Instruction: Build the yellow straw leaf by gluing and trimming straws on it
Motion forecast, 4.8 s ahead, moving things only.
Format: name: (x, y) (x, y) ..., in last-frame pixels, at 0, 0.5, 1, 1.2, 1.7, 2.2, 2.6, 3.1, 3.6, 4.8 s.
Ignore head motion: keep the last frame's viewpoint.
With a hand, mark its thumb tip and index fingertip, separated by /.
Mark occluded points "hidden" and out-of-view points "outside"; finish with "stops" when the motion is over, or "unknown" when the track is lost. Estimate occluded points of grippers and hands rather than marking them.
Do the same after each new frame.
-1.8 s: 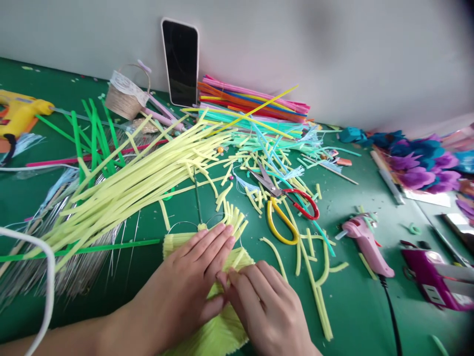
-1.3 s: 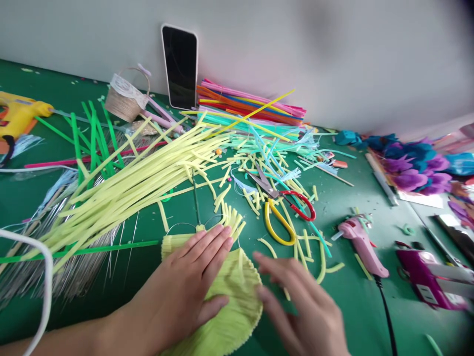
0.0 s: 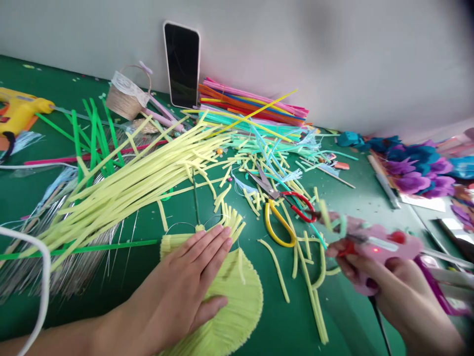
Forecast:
pink glue gun: (378, 252) (299, 245) (292, 244) stops
right hand: (340, 253)/(337, 266) (283, 255)/(278, 254) (281, 258)/(273, 247) (281, 257)/(283, 258) (282, 257)/(273, 248) (279, 253)/(273, 250) (281, 258)/(269, 244) (278, 256)/(272, 253) (279, 257)/(274, 255) (277, 250)/(289, 266)

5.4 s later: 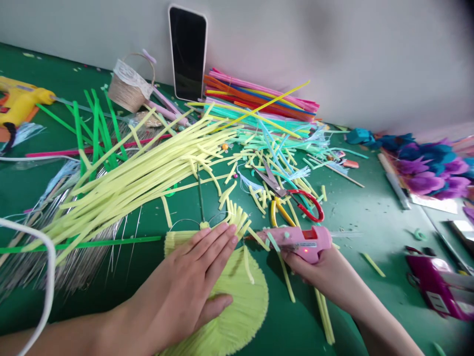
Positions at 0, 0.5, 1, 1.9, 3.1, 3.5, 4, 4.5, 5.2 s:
yellow straw leaf: (222, 292) (222, 292) (222, 292) (222, 290) (218, 292) (222, 292) (213, 288) (235, 251) (233, 244)
pink glue gun: (299, 241) (299, 241) (329, 244) (372, 248) stops
left hand: (232, 292)/(240, 241) (232, 292)/(240, 241) (231, 292)/(239, 242) (230, 291)/(240, 243) (231, 291)/(238, 241) (228, 290)/(240, 241) (197, 252)/(203, 216) (216, 213)/(223, 209) (223, 220)/(224, 210)
right hand: (282, 250)/(291, 261) (283, 251)/(282, 256) unknown

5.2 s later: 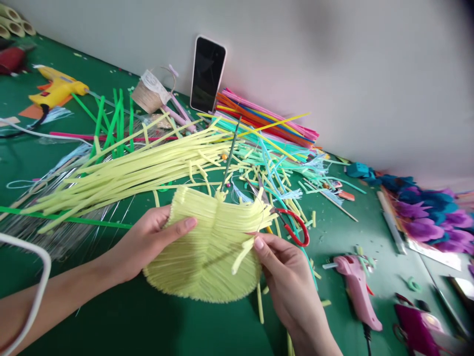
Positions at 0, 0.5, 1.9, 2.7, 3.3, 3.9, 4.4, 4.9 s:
yellow straw leaf: (207, 245) (207, 246) (217, 278) (237, 229) (235, 206) (233, 210) (235, 220) (243, 224)
left hand: (201, 219)/(208, 213) (197, 219)/(204, 209) (215, 225)/(223, 217) (207, 198)/(225, 201) (224, 225)/(230, 205) (196, 247)/(236, 200) (193, 261)/(239, 212) (205, 214)/(239, 218)
right hand: (254, 238)/(248, 234) (253, 241)/(247, 234) (294, 242)/(269, 222) (292, 256)/(276, 245) (293, 247)/(271, 240) (273, 270)/(268, 243) (260, 291)/(255, 263) (245, 282)/(233, 292)

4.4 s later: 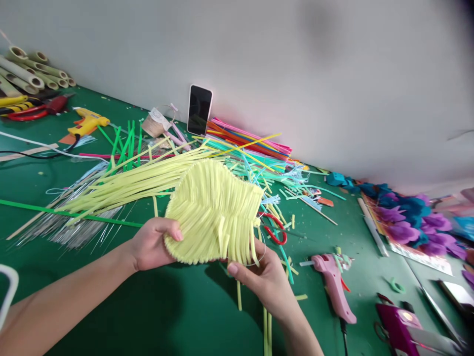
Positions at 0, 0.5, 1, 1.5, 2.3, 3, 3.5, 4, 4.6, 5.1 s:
yellow straw leaf: (213, 213) (219, 215) (210, 207) (214, 217) (221, 210) (207, 217) (195, 220) (199, 213) (196, 224) (181, 204)
left hand: (177, 240)/(217, 208) (189, 206)/(214, 210) (179, 198)/(211, 202) (170, 210)/(218, 217) (180, 281)/(230, 240) (178, 337)/(251, 281) unknown
right hand: (229, 265)/(229, 247) (218, 260)/(211, 272) (223, 259)/(222, 243) (282, 224)/(261, 220) (275, 230)/(262, 227) (264, 232)/(250, 228) (251, 235)/(240, 231) (252, 231)/(241, 230) (255, 224)/(240, 224) unknown

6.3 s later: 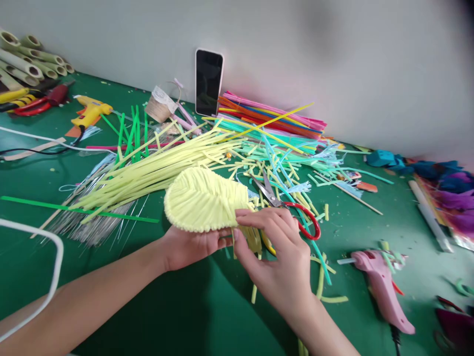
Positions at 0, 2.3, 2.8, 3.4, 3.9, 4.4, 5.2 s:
pink glue gun: (380, 285) (338, 272) (323, 269) (308, 266) (307, 264) (309, 266) (315, 270)
right hand: (241, 229)/(239, 225) (290, 261)/(290, 260) unknown

